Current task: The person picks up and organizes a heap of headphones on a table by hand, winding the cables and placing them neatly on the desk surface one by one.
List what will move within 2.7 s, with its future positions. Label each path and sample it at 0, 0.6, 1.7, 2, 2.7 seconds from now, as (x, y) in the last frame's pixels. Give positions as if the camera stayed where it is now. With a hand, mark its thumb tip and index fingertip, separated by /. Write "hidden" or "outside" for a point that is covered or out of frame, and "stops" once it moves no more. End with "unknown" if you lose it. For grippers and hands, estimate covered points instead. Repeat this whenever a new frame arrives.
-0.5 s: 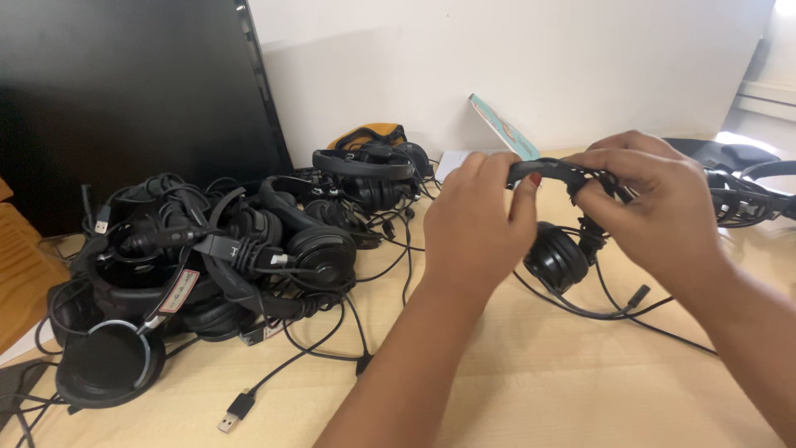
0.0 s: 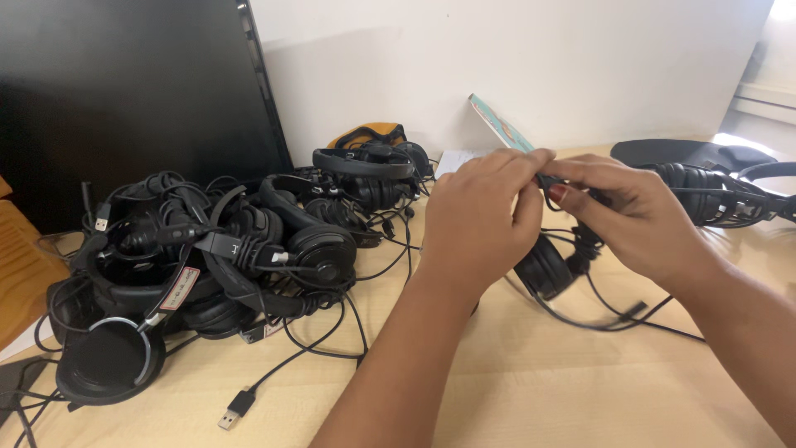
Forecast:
black headset with boom microphone and cable: (553, 230) (577, 239) (584, 199) (568, 192) (585, 213)
left hand: (533, 186)/(548, 155) (539, 169)/(544, 165) (526, 232)/(470, 211) (525, 203)/(516, 228) (583, 219)/(515, 207)
right hand: (560, 196)/(539, 167) (598, 176)/(590, 199) (647, 122)/(624, 147) (645, 128)/(618, 151) (609, 158)/(600, 145)

